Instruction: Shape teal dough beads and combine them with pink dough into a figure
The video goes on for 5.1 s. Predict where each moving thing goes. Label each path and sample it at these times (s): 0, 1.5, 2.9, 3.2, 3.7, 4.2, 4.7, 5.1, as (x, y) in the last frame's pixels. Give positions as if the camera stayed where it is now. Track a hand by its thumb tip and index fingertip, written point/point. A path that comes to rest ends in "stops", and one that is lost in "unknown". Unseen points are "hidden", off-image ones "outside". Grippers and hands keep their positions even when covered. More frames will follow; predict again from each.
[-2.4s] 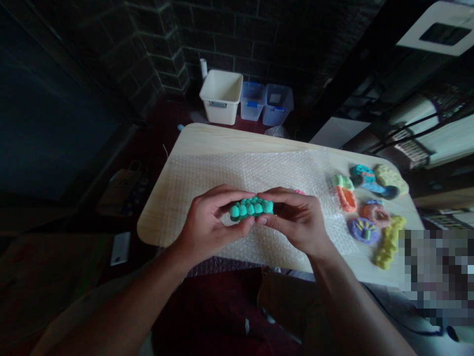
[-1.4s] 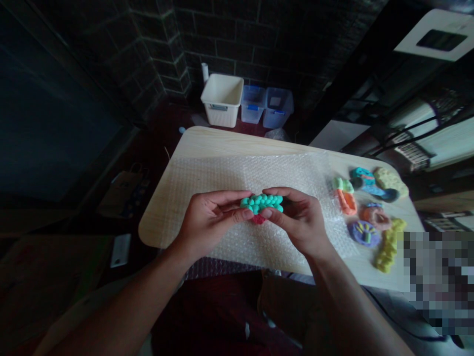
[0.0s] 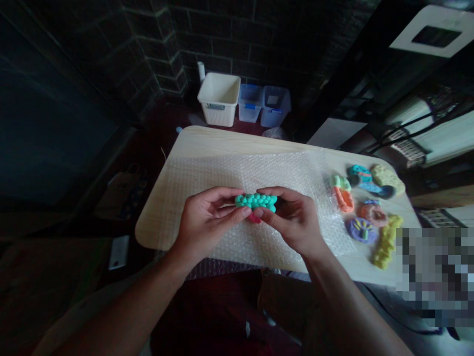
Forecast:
right hand: (253, 215)/(258, 194) (260, 220)/(259, 192) (258, 215)/(260, 195) (256, 216)/(256, 193) (268, 213)/(260, 191) (270, 215)/(262, 194) (259, 218)/(260, 198) (254, 220)/(255, 199)

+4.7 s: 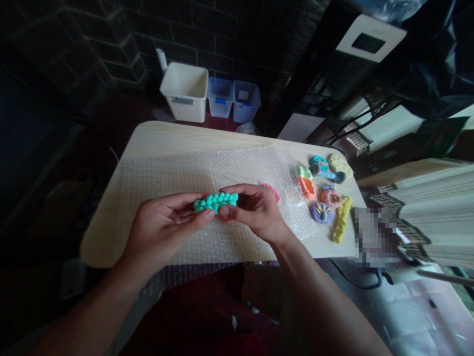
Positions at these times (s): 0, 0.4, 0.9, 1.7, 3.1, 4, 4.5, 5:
left hand: (219, 212)/(213, 197) (220, 219)/(212, 200) (216, 216)/(216, 198) (216, 217)/(213, 197) (209, 210)/(209, 192) (205, 197)/(213, 191) (217, 209)/(217, 201) (212, 206)/(217, 196)
right hand: (220, 217)/(224, 195) (216, 219)/(219, 196) (222, 214)/(223, 194) (220, 218)/(219, 190) (237, 201)/(231, 188) (229, 192)/(226, 177) (215, 208)/(216, 195) (215, 208)/(216, 196)

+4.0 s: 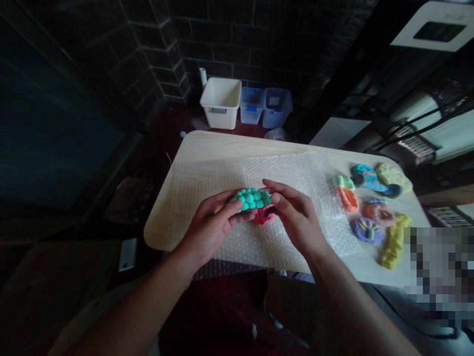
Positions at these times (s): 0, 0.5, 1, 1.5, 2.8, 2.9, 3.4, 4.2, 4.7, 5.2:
left hand: (248, 200)/(254, 195) (256, 212)/(255, 204) (252, 208)/(255, 200) (255, 211)/(255, 199) (251, 204)/(252, 198) (254, 208)/(252, 198) (252, 209)/(250, 198) (254, 212)/(250, 201) (254, 211)/(253, 197) (248, 205)/(250, 194)
right hand: (268, 197)/(264, 182) (255, 211)/(255, 198) (254, 210)/(254, 199) (253, 212)/(254, 202) (256, 208)/(257, 197) (254, 211)/(255, 198) (261, 204)/(256, 196) (251, 214)/(253, 199) (255, 209)/(255, 197) (267, 202)/(260, 193)

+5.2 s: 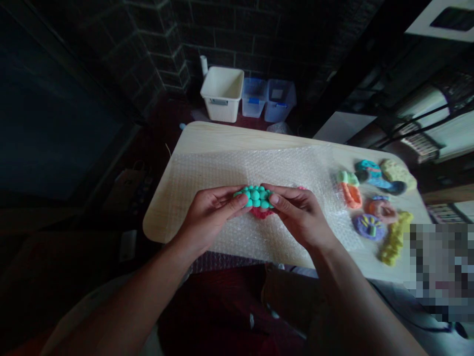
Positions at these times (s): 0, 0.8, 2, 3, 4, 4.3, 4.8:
teal beaded dough piece: (256, 197) (256, 195) (253, 199) (231, 207) (241, 219) (257, 199) (252, 194)
left hand: (251, 199)/(253, 188) (254, 206)/(254, 188) (258, 208)/(252, 196) (219, 171)/(243, 179) (238, 178)/(254, 187) (263, 212)/(258, 198) (240, 189)/(248, 190)
right hand: (270, 196)/(263, 187) (267, 201)/(262, 186) (258, 210)/(260, 192) (244, 221)/(241, 199) (243, 224)/(243, 198) (260, 208)/(267, 180) (259, 210)/(251, 202)

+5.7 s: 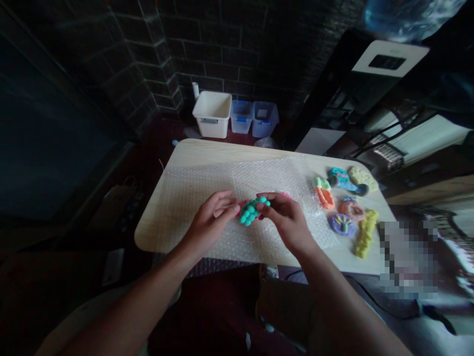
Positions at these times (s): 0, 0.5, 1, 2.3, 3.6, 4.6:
teal beaded dough piece: (253, 210) (277, 193) (298, 186) (236, 193) (246, 218) (234, 223)
flat pink dough piece: (246, 209) (252, 209) (250, 203) (206, 187) (235, 203) (229, 206)
left hand: (239, 203)/(234, 193) (254, 213)/(249, 202) (253, 200)/(248, 198) (226, 196)/(231, 186) (252, 232)/(248, 206) (237, 235)/(235, 218)
right hand: (259, 204)/(258, 198) (292, 193)/(286, 192) (308, 193)/(307, 188) (239, 208)/(233, 199) (254, 229)/(255, 195) (234, 234)/(236, 214)

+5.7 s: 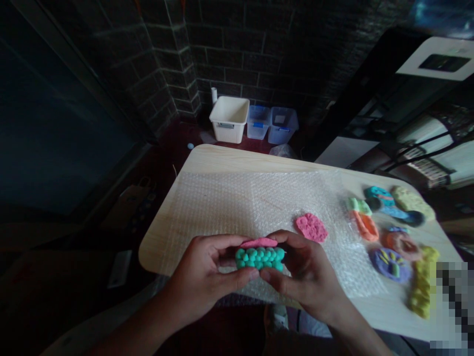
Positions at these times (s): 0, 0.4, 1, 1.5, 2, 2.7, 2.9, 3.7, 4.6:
teal beaded dough piece: (260, 258) (260, 260) (256, 252) (261, 246) (260, 245) (260, 246) (258, 245) (259, 245) (260, 242)
flat pink dough piece: (259, 243) (260, 245) (256, 240) (260, 238) (259, 253) stops
left hand: (260, 272)/(264, 241) (264, 276)/(264, 251) (260, 264)/(260, 245) (266, 260)/(264, 243) (267, 255)/(261, 243) (266, 254)/(262, 240) (264, 255)/(261, 241) (264, 254)/(262, 237) (262, 250)/(264, 232)
right hand: (259, 272)/(261, 250) (261, 276)/(262, 248) (259, 267)/(256, 245) (263, 260)/(261, 242) (262, 256)/(259, 242) (261, 255)/(256, 237) (261, 254)/(256, 234) (263, 252)/(258, 233) (264, 252)/(260, 232)

